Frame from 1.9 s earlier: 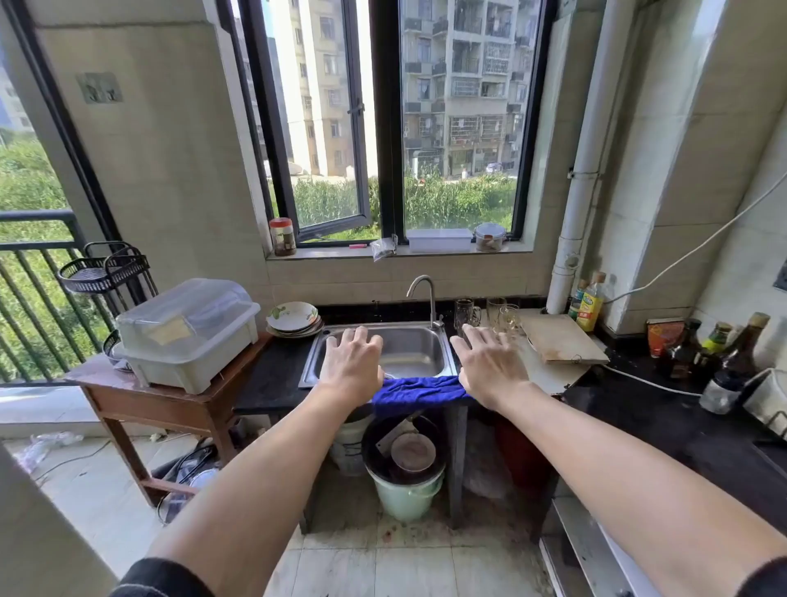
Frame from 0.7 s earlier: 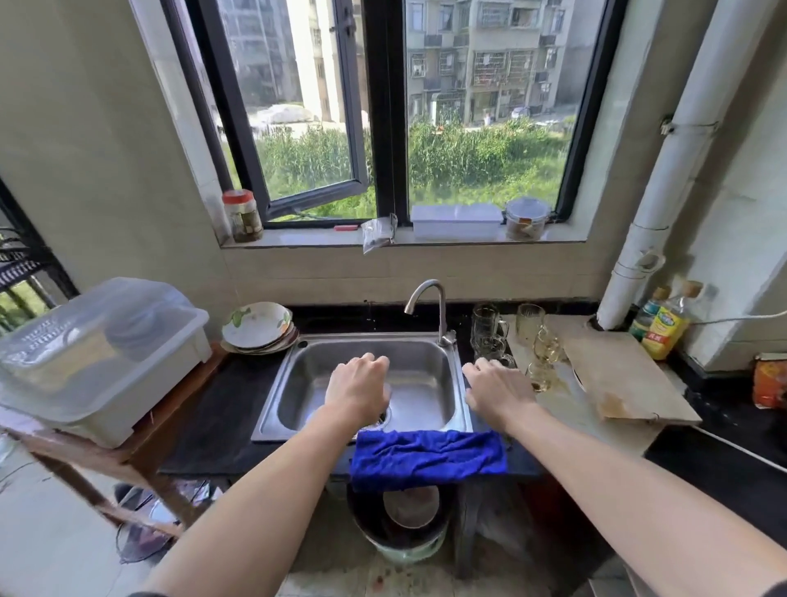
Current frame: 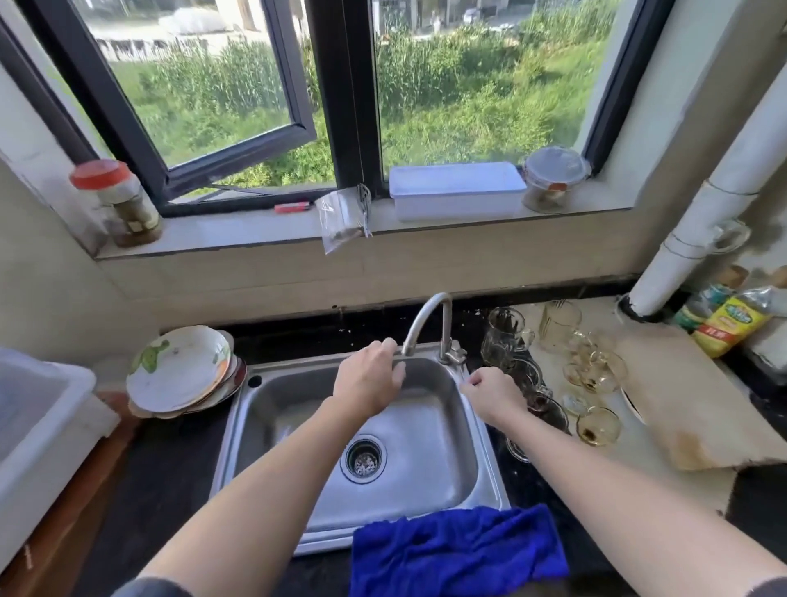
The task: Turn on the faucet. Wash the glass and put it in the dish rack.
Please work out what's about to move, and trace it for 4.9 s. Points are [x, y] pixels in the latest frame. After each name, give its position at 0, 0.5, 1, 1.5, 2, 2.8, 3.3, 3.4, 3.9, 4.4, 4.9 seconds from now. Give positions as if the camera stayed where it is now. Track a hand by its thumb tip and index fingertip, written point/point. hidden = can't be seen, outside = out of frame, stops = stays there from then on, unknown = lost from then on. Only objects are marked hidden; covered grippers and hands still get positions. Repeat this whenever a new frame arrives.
clear glass mug with handle: [545, 422] [545, 422] [545, 422] [545, 422] [545, 422] [429, 411] [391, 407] [393, 406] [386, 418] [379, 408] [383, 411]
left hand: [403, 358]/[393, 351] [411, 344]/[408, 354] [410, 346]/[408, 358] [404, 389]/[400, 389] [416, 432]/[414, 426] [372, 432]/[372, 435] [377, 420]/[376, 427] [377, 412]/[376, 420] [375, 398]/[371, 406] [366, 401]/[376, 411] [369, 410]/[384, 417]
right hand: [461, 384]/[466, 396] [460, 348]/[448, 355] [456, 364]/[450, 362] [455, 400]/[451, 401] [545, 413]/[548, 392] [454, 399]/[460, 399] [412, 406]/[415, 414] [413, 402]/[418, 410] [416, 396]/[414, 400] [410, 405]/[409, 406] [405, 395]/[405, 395]

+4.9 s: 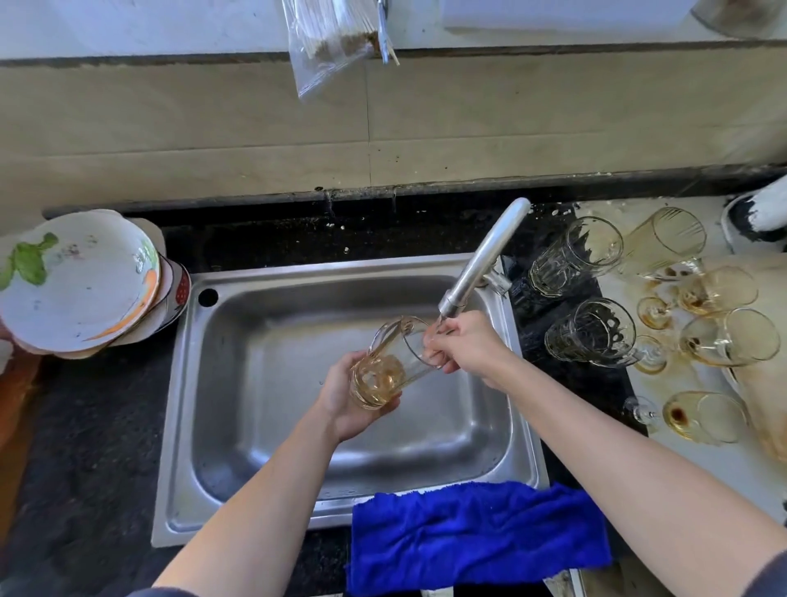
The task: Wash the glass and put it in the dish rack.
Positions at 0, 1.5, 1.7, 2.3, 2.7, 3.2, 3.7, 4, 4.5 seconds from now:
clear glass mug with handle: [395, 364] [392, 367] [395, 356] [388, 347] [390, 351] [399, 351] [397, 350] [405, 351] [408, 329]
left hand: [372, 355]/[393, 365] [368, 348]/[396, 358] [369, 343]/[395, 353] [363, 340]/[394, 344] [367, 343]/[392, 355] [373, 340]/[404, 355] [374, 335]/[406, 349] [378, 318]/[377, 328] [381, 296]/[382, 297]
right hand: [427, 344]/[427, 343] [432, 356]/[433, 351] [432, 333]/[434, 343] [425, 346]/[430, 352] [428, 344]/[442, 356] [424, 332]/[438, 336] [437, 335]/[434, 329] [434, 339]/[435, 339] [421, 346]/[417, 345]

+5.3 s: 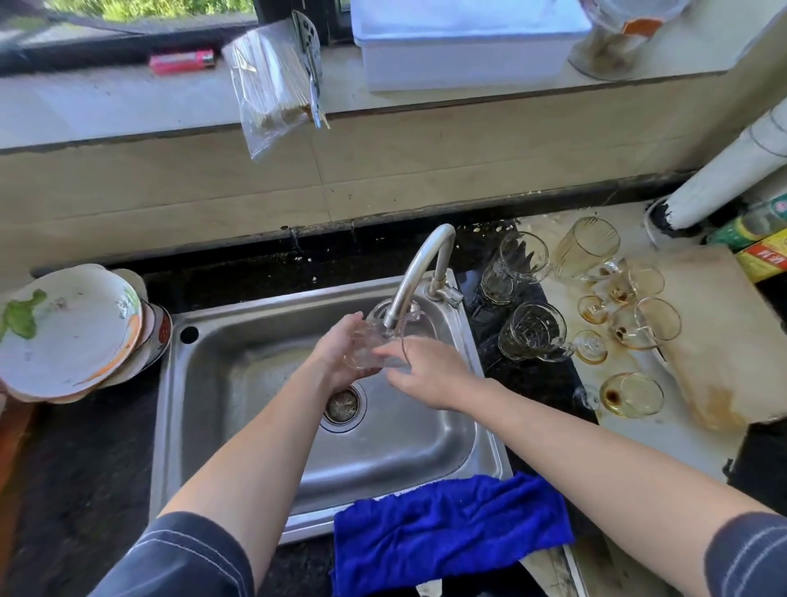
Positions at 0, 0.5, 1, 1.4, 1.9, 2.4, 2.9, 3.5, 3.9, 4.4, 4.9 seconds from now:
clear glass mug with handle: [381, 343] [377, 354] [379, 343] [368, 348] [369, 349] [362, 348] [349, 368] [353, 359] [353, 372] [352, 370] [348, 365]
left hand: [363, 317]/[376, 330] [352, 321]/[375, 344] [353, 321]/[373, 329] [346, 329]/[373, 337] [346, 329]/[359, 337] [338, 328]/[359, 339] [336, 347]/[350, 358] [326, 334]/[356, 346] [339, 344]/[354, 364] [339, 357]/[356, 360] [335, 354]/[353, 363]
right hand: [387, 369]/[370, 346] [387, 378]/[384, 372] [389, 359]/[372, 352] [366, 378]/[357, 368] [377, 373]/[352, 359] [360, 362]/[353, 360] [402, 380]/[381, 375] [372, 372]/[370, 368] [383, 394]/[368, 378] [372, 393]/[362, 376] [368, 373]/[371, 375]

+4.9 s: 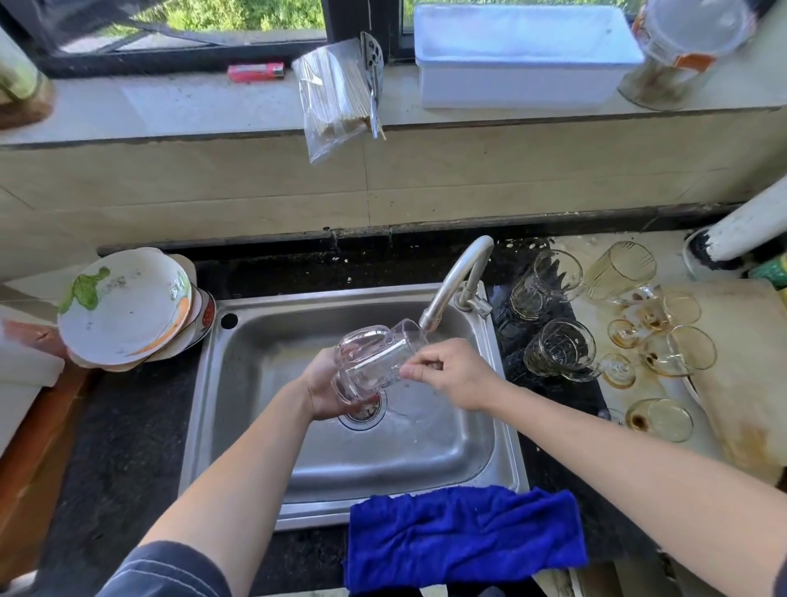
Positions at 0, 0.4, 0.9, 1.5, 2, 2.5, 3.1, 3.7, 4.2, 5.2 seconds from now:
clear glass mug with handle: [379, 362] [404, 366] [454, 351] [423, 369] [399, 347] [407, 344] [415, 361] [451, 330] [441, 357] [434, 349]
left hand: [366, 351]/[383, 361] [376, 336]/[382, 354] [433, 324]/[431, 340] [393, 327]/[393, 348] [357, 322]/[369, 339] [394, 346]/[399, 362] [399, 339]/[388, 365] [420, 348]/[434, 340] [411, 307]/[411, 334] [417, 323]/[416, 339]
right hand: [399, 371]/[401, 374] [430, 329]/[430, 345] [450, 306]/[468, 312] [400, 328]/[426, 319] [397, 325]/[393, 349] [419, 343]/[423, 323] [433, 318]/[420, 325] [450, 307]/[454, 313] [440, 314]/[441, 310] [448, 300]/[428, 319]

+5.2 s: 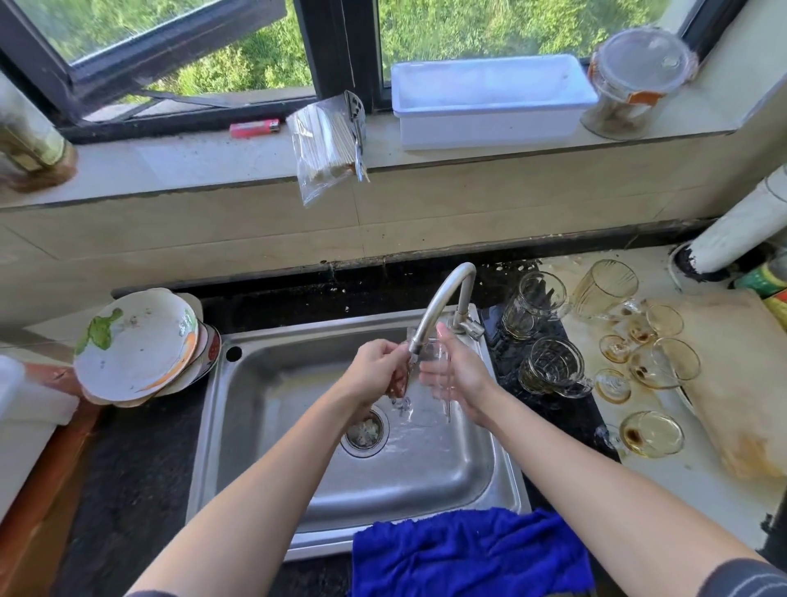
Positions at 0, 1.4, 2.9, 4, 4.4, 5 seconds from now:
left hand: [408, 347]/[407, 363] [386, 362]/[395, 378] outside unknown
right hand: [436, 324]/[419, 343] [408, 376]/[427, 332] unknown

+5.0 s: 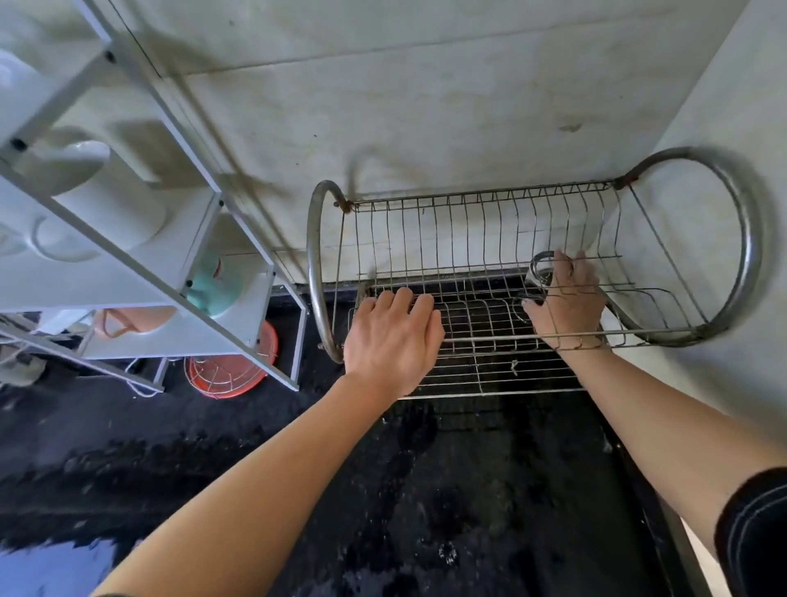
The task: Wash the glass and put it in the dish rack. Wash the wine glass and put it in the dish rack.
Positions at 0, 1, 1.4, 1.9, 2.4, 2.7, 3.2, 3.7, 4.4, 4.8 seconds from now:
left hand: [428, 312]/[415, 316] outside outside outside outside outside outside outside outside outside
right hand: [523, 303]/[558, 256] outside outside outside outside outside outside outside outside outside

